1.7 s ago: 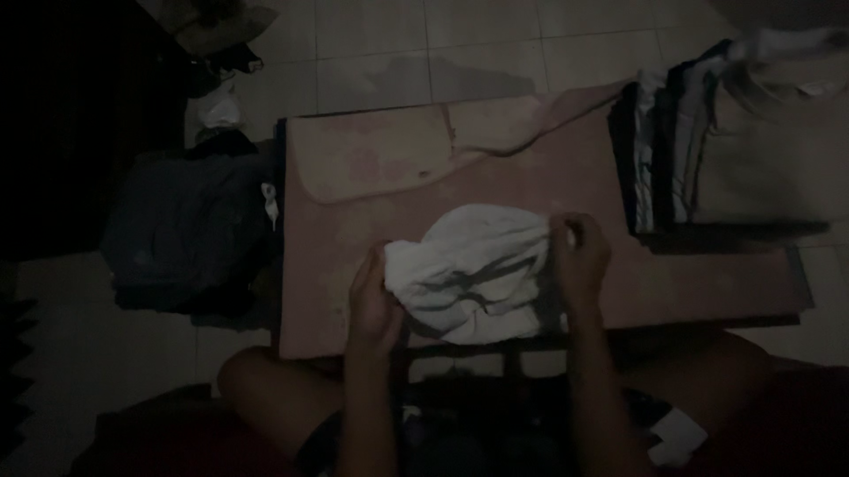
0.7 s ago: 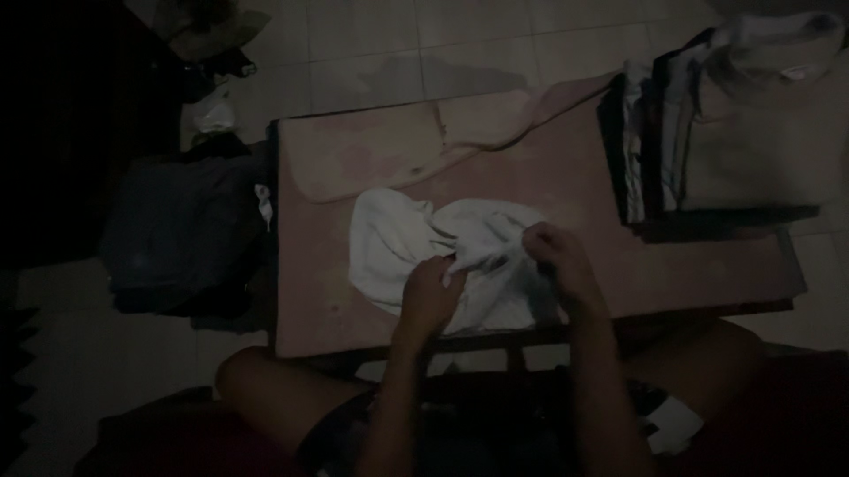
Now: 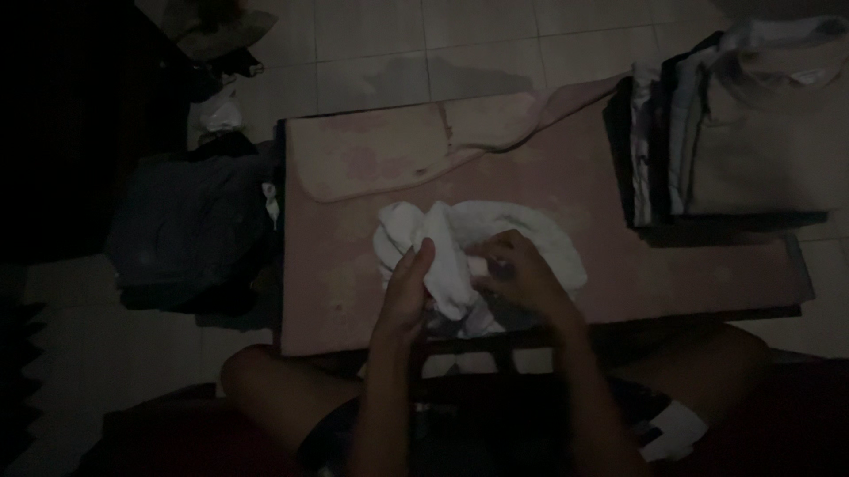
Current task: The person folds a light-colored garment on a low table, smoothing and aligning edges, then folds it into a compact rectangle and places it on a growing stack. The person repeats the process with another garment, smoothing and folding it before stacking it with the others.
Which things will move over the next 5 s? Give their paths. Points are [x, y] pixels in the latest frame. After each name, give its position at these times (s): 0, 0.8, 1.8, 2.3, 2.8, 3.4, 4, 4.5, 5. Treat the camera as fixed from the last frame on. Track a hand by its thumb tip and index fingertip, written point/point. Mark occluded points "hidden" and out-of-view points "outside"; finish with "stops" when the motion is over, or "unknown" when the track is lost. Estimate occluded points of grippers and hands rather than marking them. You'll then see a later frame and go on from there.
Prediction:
left hand: [428, 238]/[446, 236] [432, 246]/[456, 240] [415, 247]/[395, 239] [478, 281]/[481, 285] [460, 258]/[461, 274] [460, 265]/[460, 277] [450, 266]/[443, 259] [471, 270]/[472, 264] [454, 263]/[466, 262]
right hand: [476, 279]/[471, 256] [473, 265]/[475, 244] [563, 233]/[538, 237] [585, 229]/[540, 235] [556, 225]/[552, 240] [485, 283]/[487, 283] [568, 239]/[568, 239] [559, 238]/[565, 249] [516, 279]/[515, 273]

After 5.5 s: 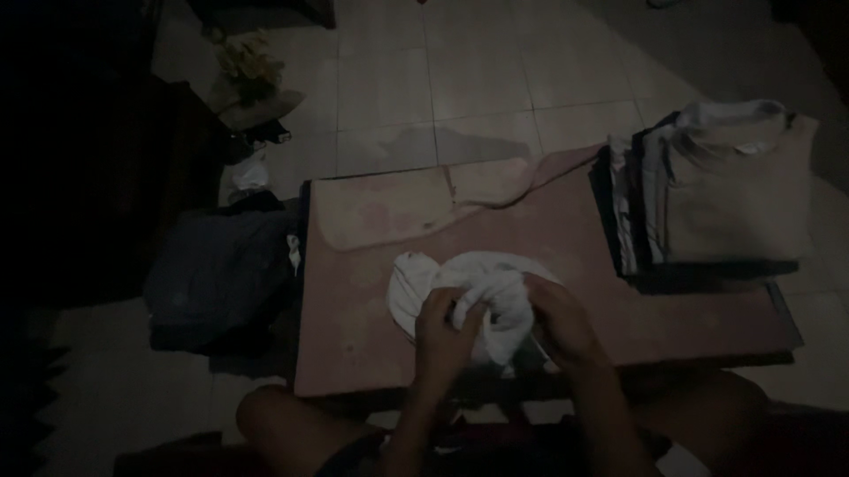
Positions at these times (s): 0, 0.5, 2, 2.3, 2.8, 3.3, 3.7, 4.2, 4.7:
left hand: [483, 303]/[473, 289] [455, 284]/[473, 279] [457, 294]/[470, 279] [445, 289]/[448, 275] [476, 313]/[484, 308] [495, 308]/[491, 295] [449, 316]/[463, 298] [453, 303]/[461, 300] [479, 308]/[478, 305]
right hand: [529, 279]/[505, 277] [516, 293]/[515, 280] [498, 300]/[500, 298] [513, 294]/[512, 289] [540, 281]/[537, 277] [538, 284]/[540, 275] [525, 286]/[528, 293] [491, 304]/[491, 312] [532, 267]/[505, 270]

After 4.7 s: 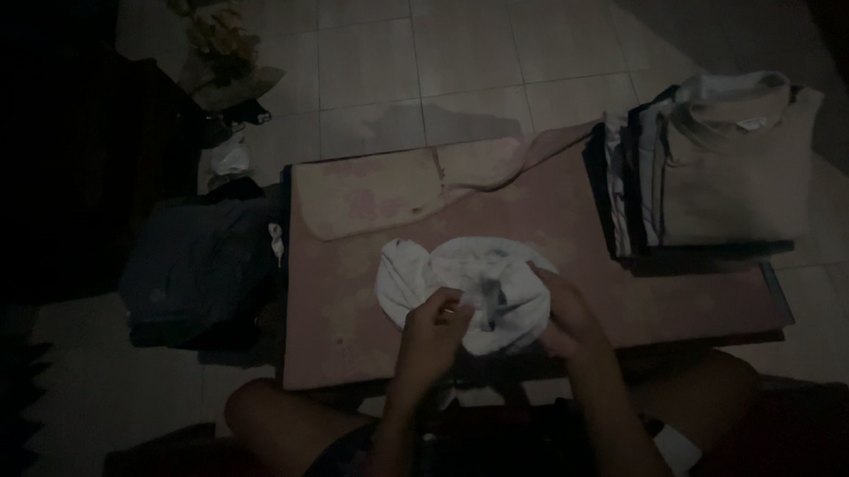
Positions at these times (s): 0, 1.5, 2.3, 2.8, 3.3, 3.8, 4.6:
white garment: [472, 291] [489, 282] [521, 275] [513, 264] [501, 266] [509, 264] [496, 268]
left hand: [471, 309]/[469, 304] [463, 292]/[460, 268] [486, 315]/[476, 278] [365, 264]/[374, 262] [434, 255]/[412, 235] [446, 253]/[456, 245] [456, 263]/[470, 242]
right hand: [525, 265]/[496, 269] [556, 227]/[559, 204] [564, 248]/[542, 227] [634, 205]/[616, 203] [580, 220]/[561, 211] [601, 208]/[588, 198] [576, 229]/[599, 220]

